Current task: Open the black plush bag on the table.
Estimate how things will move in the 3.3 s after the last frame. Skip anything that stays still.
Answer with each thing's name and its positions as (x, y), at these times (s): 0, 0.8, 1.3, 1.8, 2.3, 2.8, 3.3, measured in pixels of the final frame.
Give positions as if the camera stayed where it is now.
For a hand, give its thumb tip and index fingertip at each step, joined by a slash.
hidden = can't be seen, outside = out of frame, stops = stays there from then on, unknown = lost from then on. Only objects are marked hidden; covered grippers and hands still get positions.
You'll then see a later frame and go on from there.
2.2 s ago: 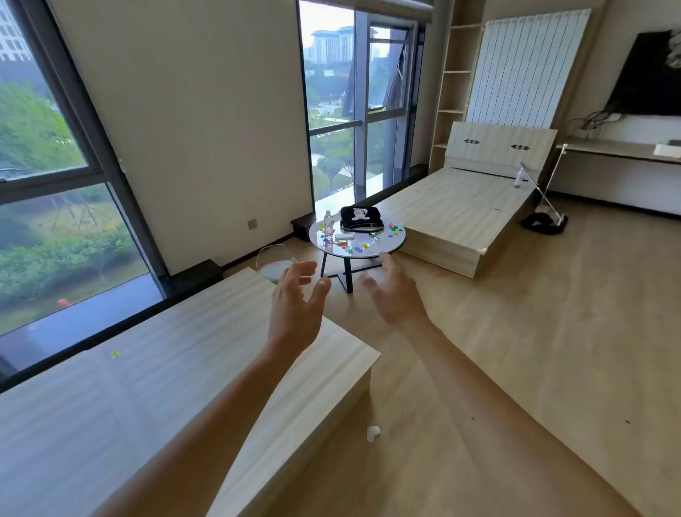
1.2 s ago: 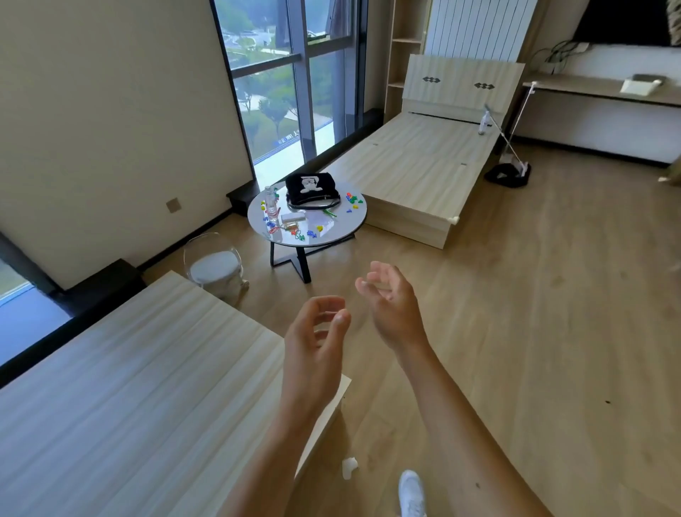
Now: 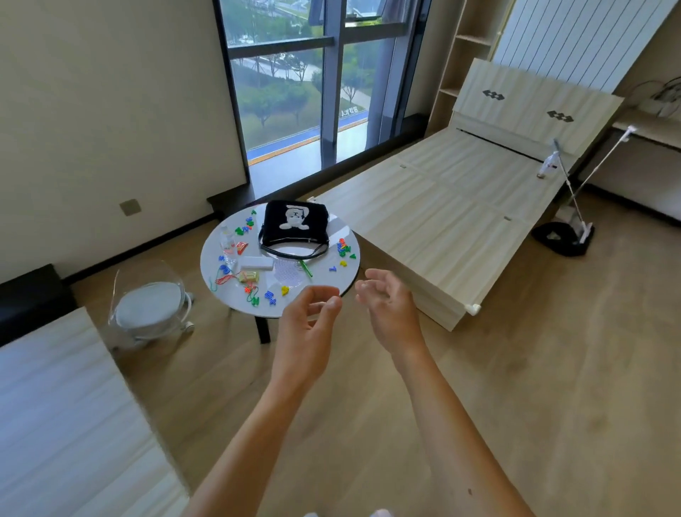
left hand: (334, 298)/(343, 294) (324, 204)/(327, 203) (300, 182)/(303, 182) (306, 219)/(307, 220) (307, 243)/(305, 243) (311, 240)/(306, 240) (294, 237)/(290, 238)
right hand: (357, 282)/(362, 272) (322, 201)/(320, 201) (303, 190)/(303, 192) (308, 216)/(307, 214) (313, 242)/(309, 236) (316, 238)/(311, 236) (316, 235)/(315, 233)

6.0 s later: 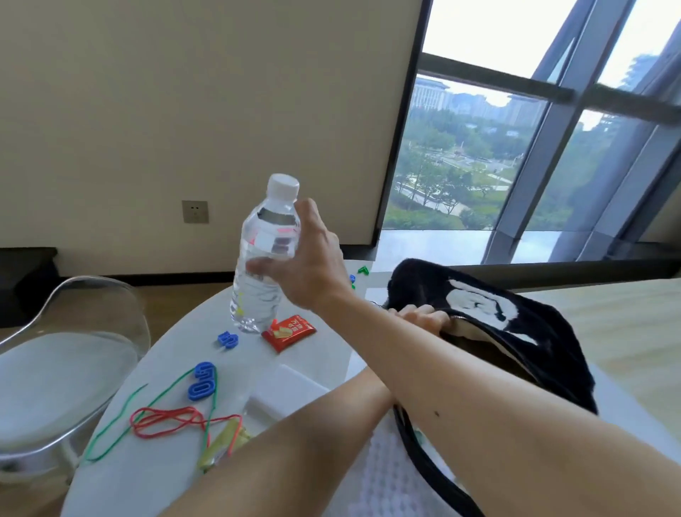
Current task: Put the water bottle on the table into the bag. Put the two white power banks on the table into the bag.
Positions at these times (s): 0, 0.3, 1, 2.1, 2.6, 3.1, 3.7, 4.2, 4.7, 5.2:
black plush bag: hidden (495, 333) (506, 322) (485, 341) (490, 364) stops
clear water bottle: (264, 256) (496, 163) (509, 340) hidden hidden hidden hidden hidden hidden hidden
plain white power bank: (285, 397) (285, 397) (285, 397) (285, 397) (285, 397) (321, 405) (347, 324) (375, 323) (426, 319) (445, 324)
white power bank with green logo and strap: hidden (445, 450) (445, 450) (445, 450) (445, 450) (412, 424) (432, 437) (524, 364) (491, 380) (509, 393)
right hand: (249, 263)/(283, 218) (466, 173)/(535, 114) (499, 357)/(539, 326) (512, 383)/(495, 371) (416, 437)/(423, 420) (412, 426)/(425, 428) (400, 430)/(418, 417) (520, 339)/(514, 310) (486, 332)/(511, 316) (469, 417)/(502, 360)

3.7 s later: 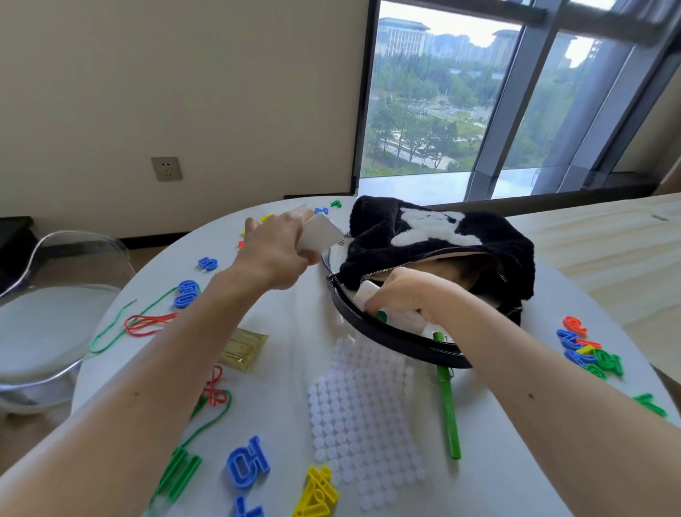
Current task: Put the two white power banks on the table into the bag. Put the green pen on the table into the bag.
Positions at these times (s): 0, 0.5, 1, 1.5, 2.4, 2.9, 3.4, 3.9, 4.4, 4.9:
black plush bag: (438, 250) (438, 250) (438, 250) (438, 250) (439, 249) (468, 230) (470, 239) (456, 251) (447, 262) (438, 256)
plain white power bank: (314, 235) (340, 221) (389, 214) (409, 219) (485, 298) (430, 256) hidden hidden hidden hidden
white power bank with green logo and strap: (388, 309) (451, 223) (425, 241) (442, 253) (492, 287) (433, 246) (427, 246) stops
green pen: (447, 400) (447, 400) (447, 400) (447, 400) (447, 400) (447, 400) (447, 400) (447, 400) (467, 431) (508, 296)
left hand: (313, 248)/(312, 231) (346, 192)/(347, 188) (419, 203)/(429, 201) (430, 207)/(440, 218) (404, 283)/(396, 279) (420, 265)/(433, 207) (432, 276)/(458, 204) (407, 274)/(425, 220) (389, 266)/(424, 225) (391, 265)/(425, 217)
right hand: (365, 314)/(381, 304) (451, 207)/(450, 188) (420, 202)/(443, 189) (411, 278)/(439, 231) (487, 325)/(510, 293) (434, 269)/(441, 239) (412, 250)/(400, 214) (434, 292)/(424, 291) (450, 421)/(458, 393) (505, 302)/(491, 275)

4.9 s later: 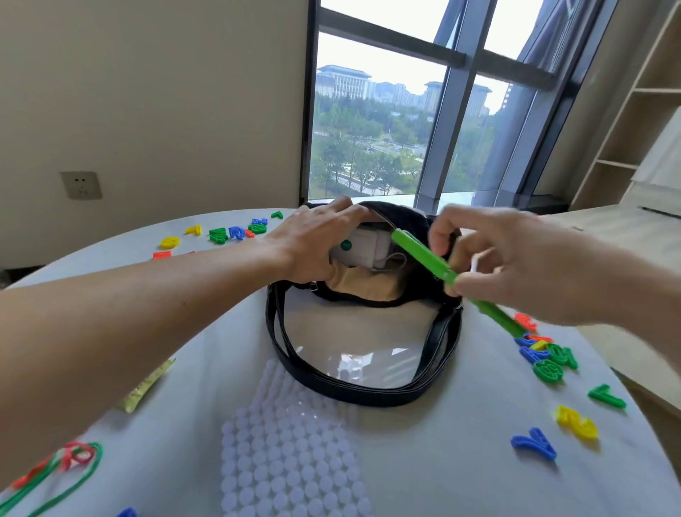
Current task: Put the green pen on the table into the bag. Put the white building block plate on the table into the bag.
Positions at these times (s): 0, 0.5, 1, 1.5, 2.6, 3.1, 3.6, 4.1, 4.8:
black plush bag: (381, 250) (399, 237) (382, 257) (376, 274) (376, 274) (376, 274) (393, 250) (415, 236) (410, 245)
green pen: (458, 282) (408, 274) (373, 268) stops
white dotted building block plate: (289, 448) (289, 448) (289, 448) (297, 463) (318, 416) (433, 287) (430, 312) (383, 239) (364, 246)
left hand: (332, 268)/(366, 213) (344, 269)/(375, 213) (332, 283)/(360, 240) (245, 416)/(266, 381) (314, 386)/(305, 367) (341, 273)/(347, 286) (339, 248)/(357, 229) (353, 262)/(389, 196) (342, 263)/(385, 206)
right hand: (454, 289)/(437, 257) (359, 248)/(352, 246) (390, 287)/(390, 297) (317, 462)/(379, 447) (326, 415)/(341, 341) (447, 295)/(443, 261) (449, 324)/(438, 293) (393, 243)/(408, 231) (366, 267)/(371, 256)

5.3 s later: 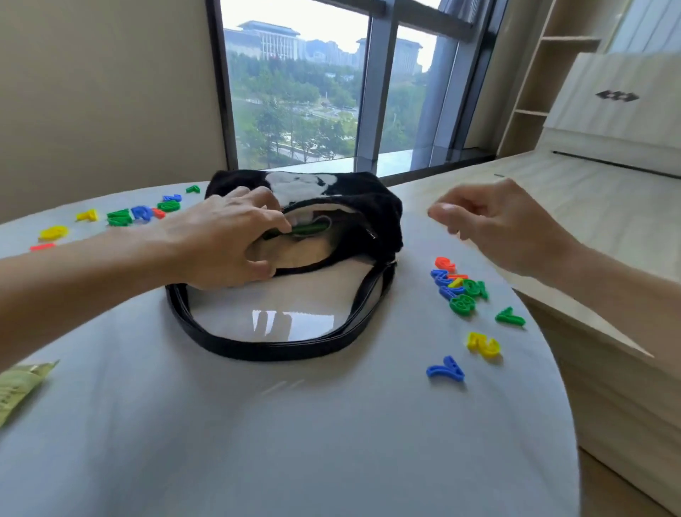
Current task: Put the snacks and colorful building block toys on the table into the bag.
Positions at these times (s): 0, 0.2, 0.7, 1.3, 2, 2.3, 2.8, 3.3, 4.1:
bunch of gold snack packet, laces and colorful toys: (19, 389) (19, 389) (19, 389) (19, 389) (10, 425) (14, 425) (81, 445) (105, 424) (126, 426)
yellow angle-shaped toy: outside outside outside outside outside (150, 479) (179, 443) hidden hidden
yellow division sign toy: outside outside outside hidden hidden (146, 465) (179, 428) hidden hidden
left hand: (277, 268)/(294, 228) (248, 265)/(263, 232) outside/(9, 293) outside/(5, 367) outside outside/(10, 327) outside outside/(92, 337) (122, 469)/(97, 429)
right hand: (433, 205)/(430, 222) (450, 224)/(438, 229) (201, 330)/(204, 318) outside outside outside/(21, 457) outside/(58, 388) outside/(60, 346) (105, 458)/(89, 414)

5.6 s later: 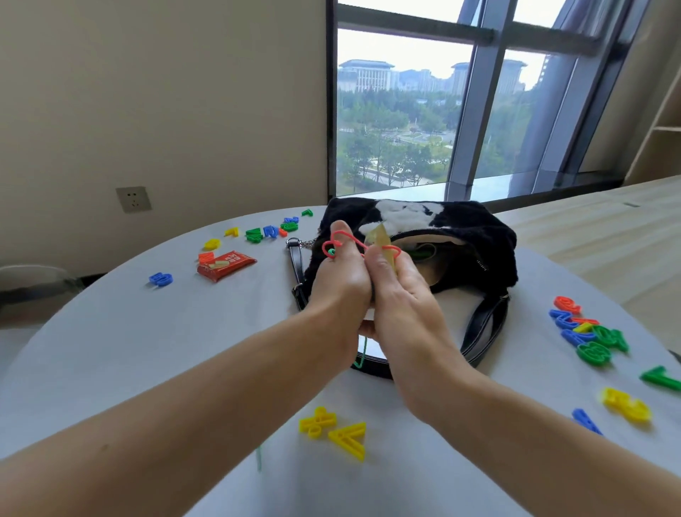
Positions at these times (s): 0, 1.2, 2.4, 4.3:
black plush bag: (431, 243) (395, 241) (407, 238) (398, 268)
bunch of gold snack packet, laces and colorful toys: (367, 256) (461, 200) (388, 259) (401, 309)
left hand: (341, 217)/(384, 257) (364, 269)/(355, 260) (351, 243)/(366, 243) (341, 155)/(377, 202)
right hand: (363, 246)/(347, 251) (436, 197)/(443, 193) (412, 256)/(394, 248) (340, 172)/(335, 175)

